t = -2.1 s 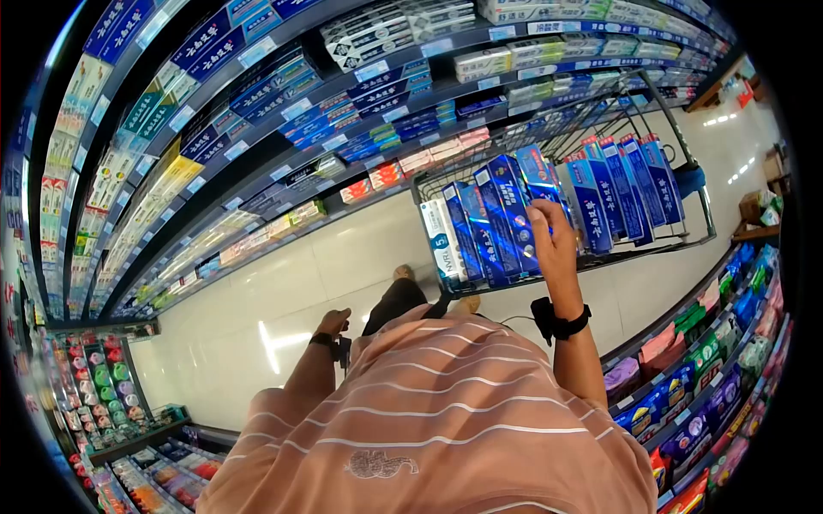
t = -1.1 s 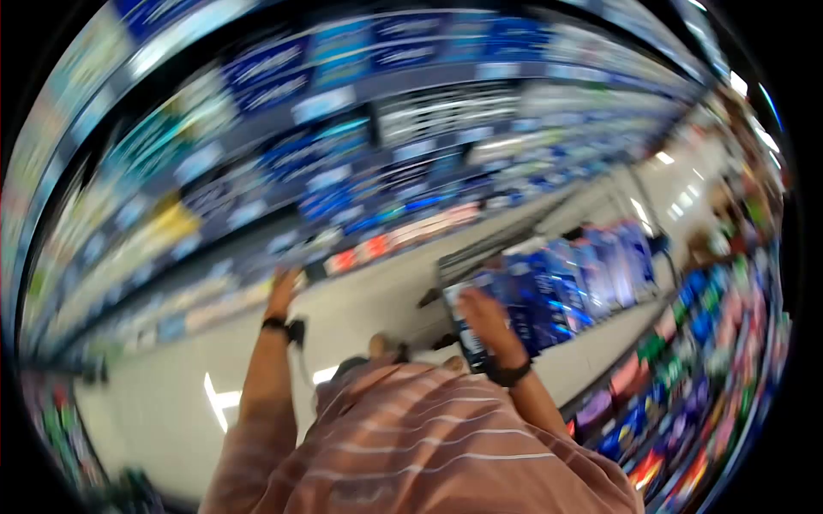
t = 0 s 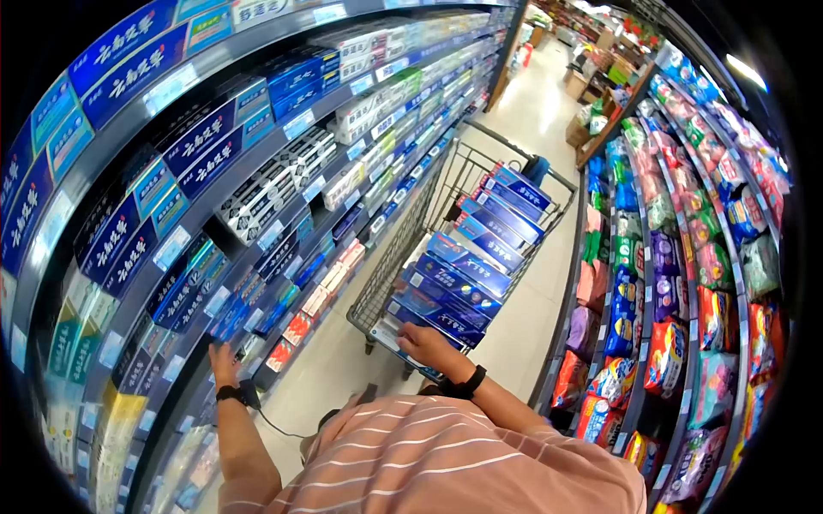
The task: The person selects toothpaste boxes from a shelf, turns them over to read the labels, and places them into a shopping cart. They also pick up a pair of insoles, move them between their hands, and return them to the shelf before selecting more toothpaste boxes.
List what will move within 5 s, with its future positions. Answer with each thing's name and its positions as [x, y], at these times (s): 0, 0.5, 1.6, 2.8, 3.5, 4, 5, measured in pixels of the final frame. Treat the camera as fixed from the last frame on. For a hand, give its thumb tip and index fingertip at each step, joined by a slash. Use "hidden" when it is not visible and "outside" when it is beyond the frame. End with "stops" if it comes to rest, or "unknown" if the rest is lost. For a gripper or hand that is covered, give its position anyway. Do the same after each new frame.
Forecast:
metal shopping cart: [463, 254] [461, 256] [477, 264] [466, 258] [464, 253] [458, 248] [453, 266]
left hand: [225, 343]/[211, 343] [257, 390]/[256, 392] [363, 450]/[355, 451] [374, 460]/[368, 463] [377, 464]/[372, 467] [361, 455]/[356, 458] [221, 326]/[216, 325]
right hand: [400, 341]/[401, 335] [450, 347]/[444, 343] [519, 370]/[510, 365] [507, 383]/[499, 380] [493, 383]/[487, 379] [481, 376]/[476, 374] [363, 361]/[365, 357]

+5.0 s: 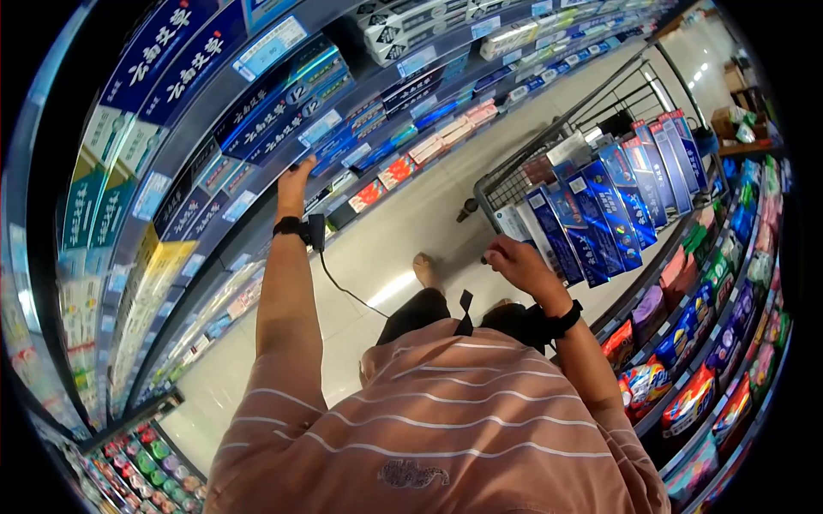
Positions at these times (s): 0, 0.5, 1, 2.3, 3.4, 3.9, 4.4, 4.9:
stack of blue toothpaste boxes: [346, 135] [350, 128] [342, 138] [324, 148] [551, 121] [675, 178] [652, 186] [648, 184]
left hand: [314, 159]/[307, 156] [317, 158]/[308, 156] [312, 162]/[302, 157] [305, 185]/[296, 179] [466, 151]/[457, 129] [668, 157]/[664, 136] [658, 168]/[647, 146] [650, 162]/[637, 139]
right hand: [490, 256]/[491, 251] [453, 239]/[457, 237] [442, 235]/[446, 234] [359, 125]/[364, 111] [633, 160]/[637, 129] [706, 228]/[705, 222] [681, 230]/[675, 227] [672, 231]/[667, 225]

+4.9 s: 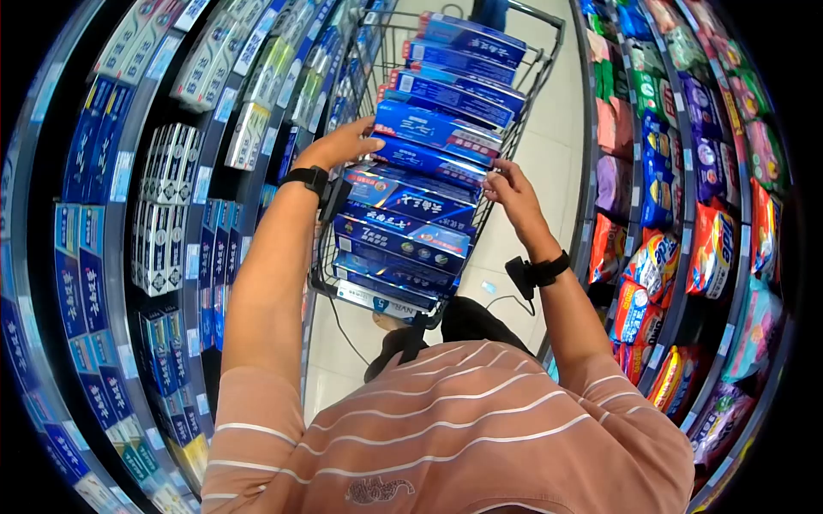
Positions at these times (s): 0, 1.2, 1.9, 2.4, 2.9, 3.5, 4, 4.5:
blue toothpaste box: hidden hidden hidden [219, 335] [232, 332] [270, 326] [412, 126] [433, 114]
blue toothpaste box: hidden hidden hidden hidden [219, 354] [240, 356] [246, 316] [259, 324]
left hand: [390, 144]/[377, 123] [213, 354]/[209, 351] [213, 339]/[202, 338] [209, 349]/[201, 347] [226, 368]/[226, 363] [249, 397]/[254, 382] [253, 373]/[256, 354] [269, 381]/[267, 361]
right hand: [491, 173]/[490, 164] [257, 338]/[258, 334] [225, 328]/[229, 319] [207, 331]/[220, 321] [228, 350]/[236, 339] [275, 360]/[282, 344] [451, 176]/[460, 131] [472, 138]/[475, 104]

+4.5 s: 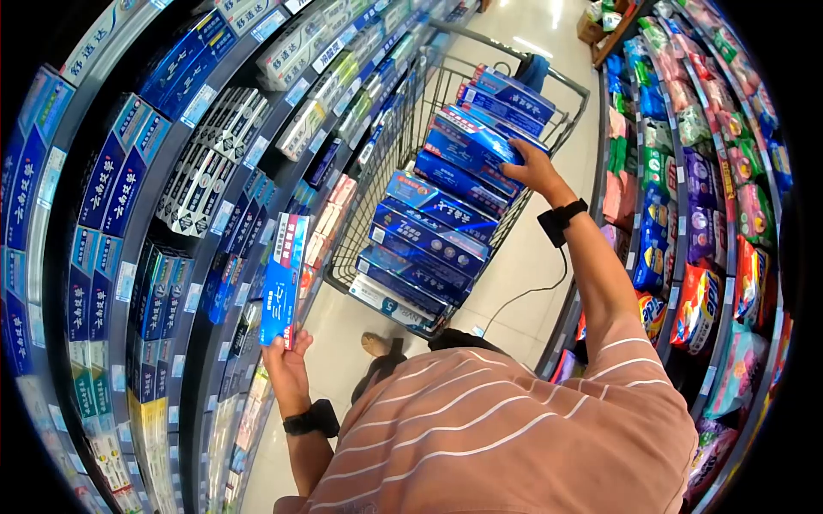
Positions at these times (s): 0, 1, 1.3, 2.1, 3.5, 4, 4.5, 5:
blue toothpaste box: [284, 280] [298, 288] [291, 298] [276, 311] [270, 311] [275, 316] [281, 291] [274, 287]
left hand: [277, 337]/[277, 320] [271, 341]/[282, 322] [251, 342]/[272, 329] [238, 329]/[262, 326] [216, 341]/[225, 318] [218, 339]/[230, 325] [251, 341]/[261, 326] [269, 340]/[269, 318]
right hand: [504, 167]/[510, 142] [355, 229]/[339, 198] [331, 253]/[315, 231] [298, 310]/[295, 271] [322, 272]/[321, 301] [325, 284]/[324, 306] [311, 234]/[313, 243] [283, 228]/[288, 231]

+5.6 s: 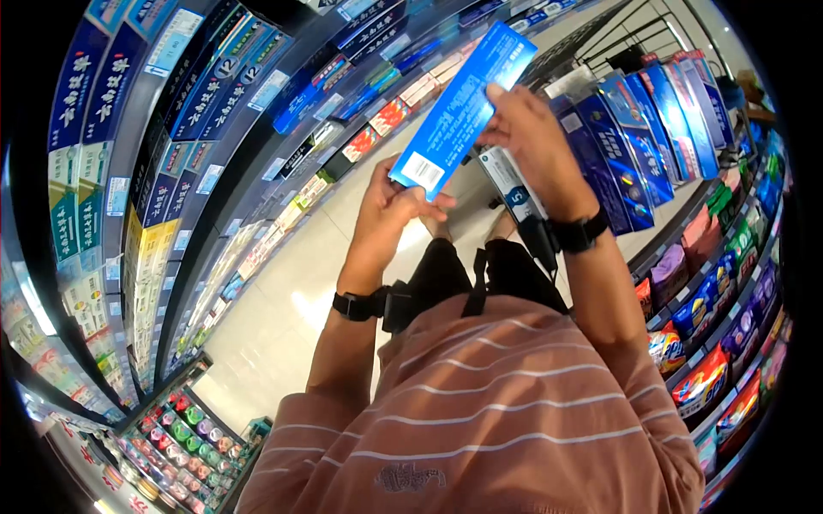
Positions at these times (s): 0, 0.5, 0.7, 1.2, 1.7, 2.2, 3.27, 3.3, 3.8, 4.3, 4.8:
blue toothpaste box: [463, 111] [441, 145] [440, 153] [432, 165] [430, 165] [431, 165] [407, 162] [405, 162] [400, 164] [382, 151] [537, 137]
blue toothpaste box: hidden hidden hidden [310, 92] [310, 92] [310, 92] [310, 89] [311, 89] [304, 87] [319, 136] [460, 119]
left hand: [420, 187]/[416, 157] [406, 193]/[412, 183] [401, 188]/[410, 183] [360, 143]/[347, 118] [355, 126]/[339, 104] [355, 125]/[345, 117] [315, 117]/[276, 91] [313, 117]/[273, 90] [306, 109]/[280, 88] [331, 150]/[311, 144] [494, 151]/[496, 136]
right hand: [495, 86]/[484, 98] [446, 135]/[445, 140] [443, 144]/[441, 147] [432, 161]/[433, 160] [429, 163]/[432, 159] [430, 164]/[432, 158] [409, 160]/[412, 158] [407, 160]/[410, 158] [406, 160]/[407, 159] [390, 147]/[392, 145] [558, 141]/[560, 124]

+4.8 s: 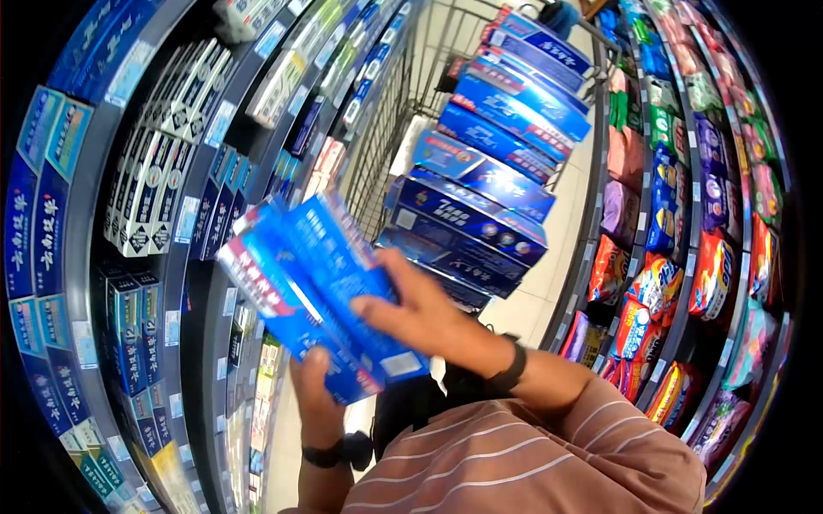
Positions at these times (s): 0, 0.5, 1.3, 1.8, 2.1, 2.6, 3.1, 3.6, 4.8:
blue toothpaste box: [360, 285] [541, 132] [521, 133] [521, 133] [521, 133] [521, 133] [521, 133] [521, 133] hidden
blue toothpaste box: [296, 308] [511, 164] [513, 157] [513, 157] [513, 157] [513, 157] [513, 157] [513, 157] hidden
blue toothpaste box: hidden hidden [186, 287] [200, 309] [209, 322] [231, 350] [443, 245] [543, 99] [485, 91]
left hand: [313, 350]/[324, 314] [545, 173]/[550, 168] [223, 300]/[202, 302] [195, 294]/[180, 305] [193, 296]/[184, 297] [230, 387]/[245, 382] [425, 351]/[438, 314] [410, 352]/[402, 334] [204, 251]/[188, 248]
right hand: [359, 304]/[366, 267] [550, 134]/[552, 110] [562, 209]/[551, 188] [384, 315]/[382, 302] [368, 327]/[366, 313] [363, 353]/[359, 334] [461, 299]/[443, 233] [561, 118]/[559, 88] [270, 199]/[273, 179]

